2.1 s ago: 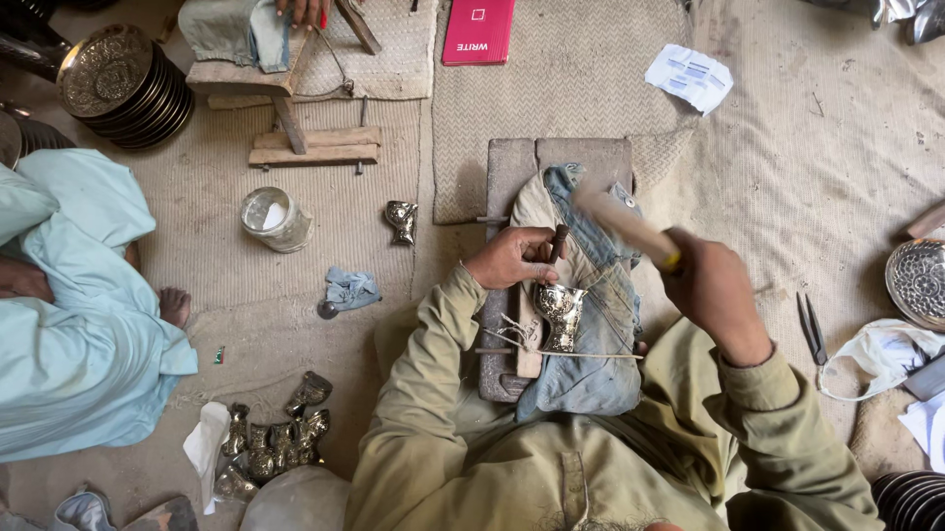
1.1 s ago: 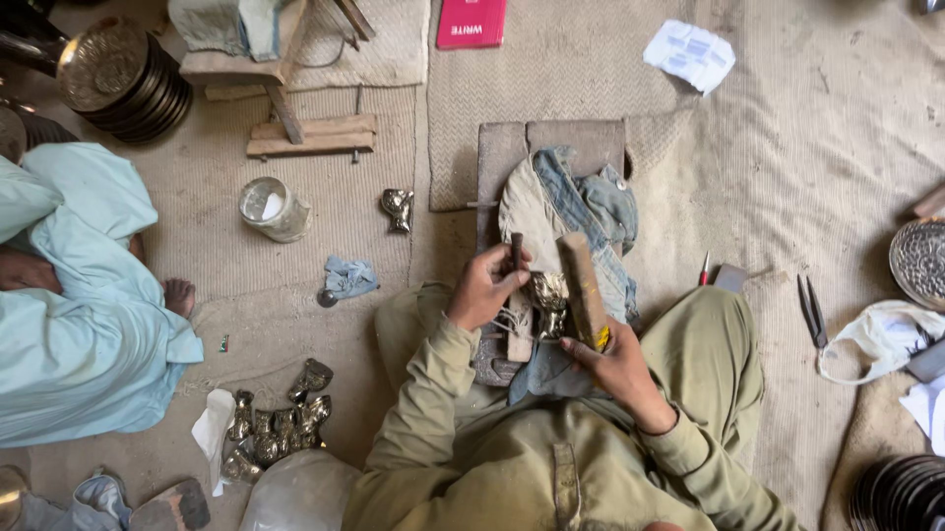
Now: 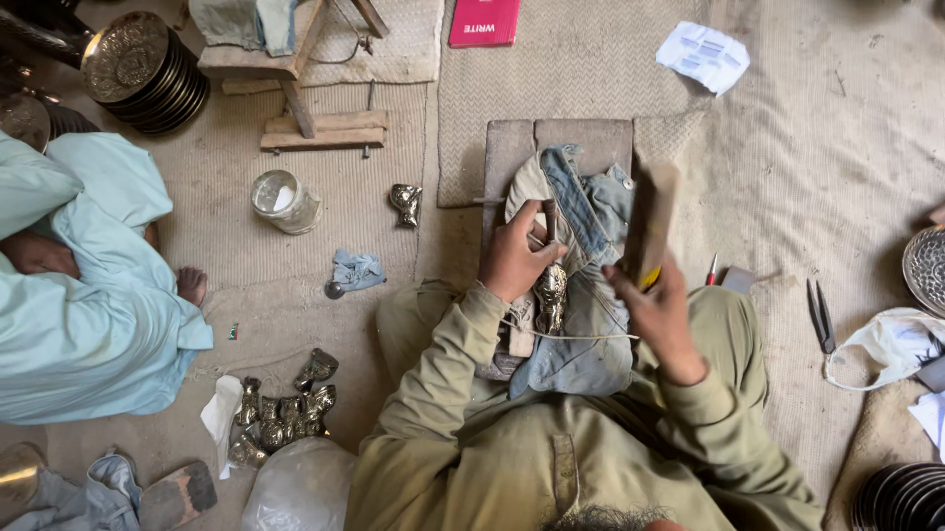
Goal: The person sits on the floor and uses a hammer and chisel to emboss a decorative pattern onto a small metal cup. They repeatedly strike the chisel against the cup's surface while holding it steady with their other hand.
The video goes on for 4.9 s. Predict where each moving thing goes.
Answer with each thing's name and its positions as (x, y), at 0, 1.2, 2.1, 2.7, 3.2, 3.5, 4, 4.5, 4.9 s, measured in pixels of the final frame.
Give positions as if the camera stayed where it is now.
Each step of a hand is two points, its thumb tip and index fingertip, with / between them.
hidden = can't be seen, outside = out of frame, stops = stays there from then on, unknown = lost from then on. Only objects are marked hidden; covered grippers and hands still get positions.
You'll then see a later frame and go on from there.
wooden stick hammer with yellow handle: (647, 243) (647, 190) (638, 172) (634, 180) (638, 189) (621, 173) (645, 229) (565, 327) (567, 316)
small dark metal chisel: (551, 229) (545, 227) (546, 226) (545, 226) (540, 226) (539, 227) (524, 233) (549, 252) (570, 253)
small embossed metal cup: (551, 296) (551, 296) (551, 296) (551, 296) (551, 296) (551, 296) (551, 296) (568, 294) (574, 293)
left hand: (563, 249)/(548, 218) (560, 245)/(551, 217) (558, 245)/(557, 219) (557, 245)/(555, 221) (552, 249)/(554, 224) (552, 249)/(553, 225) (538, 254)/(539, 234) (551, 273)/(561, 251) (576, 271)/(579, 251)
right hand: (604, 274)/(618, 260) (667, 195)/(631, 167) (664, 196)/(621, 170) (662, 197)/(616, 172) (661, 201)/(615, 170) (659, 195)/(608, 164) (634, 268)/(638, 234) (572, 339)/(578, 306) (564, 338)/(582, 321)

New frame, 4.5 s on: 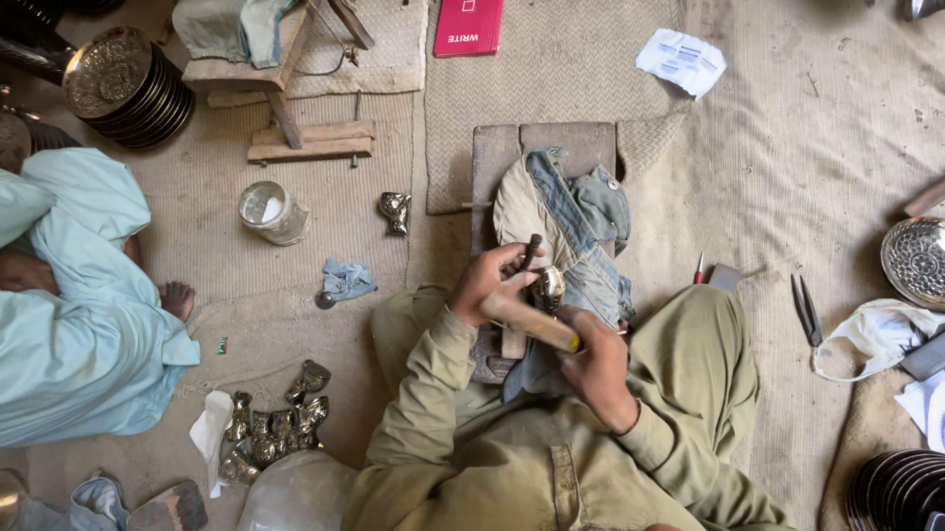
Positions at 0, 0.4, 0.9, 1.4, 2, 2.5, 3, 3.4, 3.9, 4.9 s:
wooden stick hammer with yellow handle: (546, 327) (548, 317) (650, 259) (675, 229) (678, 219) (672, 218) (671, 220) (675, 218) (677, 232) (672, 237)
small dark metal chisel: (527, 255) (548, 255) (565, 234) (570, 236) (566, 234) (569, 241) (567, 244) stops
left hand: (531, 275)/(539, 254) (554, 273)/(557, 253) (579, 254)/(570, 224) (577, 258)/(569, 215) (575, 260)/(573, 227) (577, 262)/(574, 228) (577, 266)/(578, 240) (576, 269)/(581, 244) (576, 270)/(584, 246) (575, 276)/(584, 255)
right hand: (553, 339)/(557, 306) (546, 339)/(562, 321) (640, 291)/(651, 263) (693, 242)/(665, 201) (695, 234)/(667, 199) (692, 232)/(670, 196) (689, 239)/(663, 205) (685, 239)/(663, 205) (688, 236)/(665, 208) (691, 244)/(661, 211)

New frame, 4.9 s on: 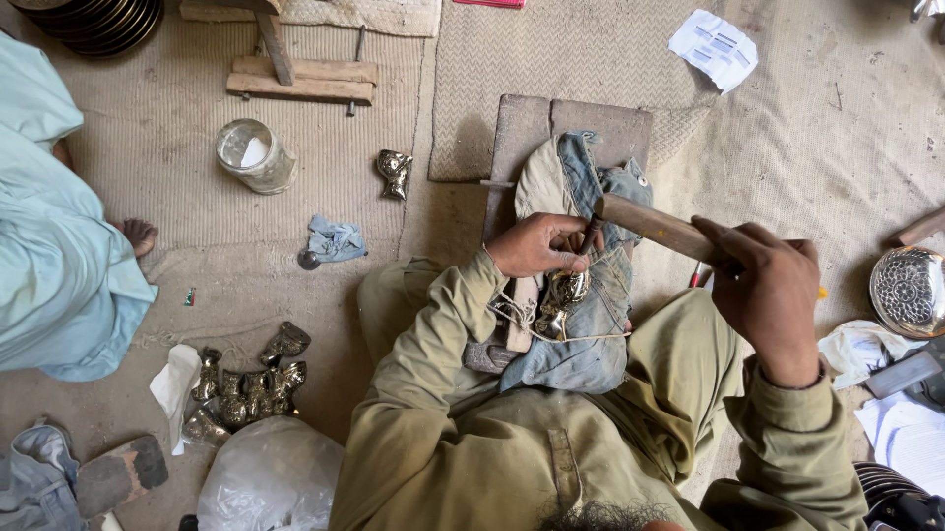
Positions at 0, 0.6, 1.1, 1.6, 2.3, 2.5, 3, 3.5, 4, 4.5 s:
wooden stick hammer with yellow handle: (703, 245) (697, 253) (613, 270) (625, 271) (703, 252) (693, 246) (689, 270) (707, 256) (691, 272) (717, 255)
small dark metal chisel: (588, 240) (583, 238) (547, 267) (564, 250) (596, 244) (597, 243) (598, 249) stops
left hand: (589, 269)/(600, 248) (582, 265)/(591, 245) (561, 277)/(569, 253) (570, 265)/(570, 244) (599, 269)/(606, 223) (597, 271)/(601, 232) (597, 274)/(600, 233) (596, 275)/(607, 239) stops
right hand: (720, 255)/(697, 217) (719, 271)/(701, 237) (574, 293)/(593, 274) (595, 292)/(609, 279) (663, 275)/(684, 263) (698, 274)/(712, 261) (708, 286)/(718, 273) (716, 289)/(726, 273) stops

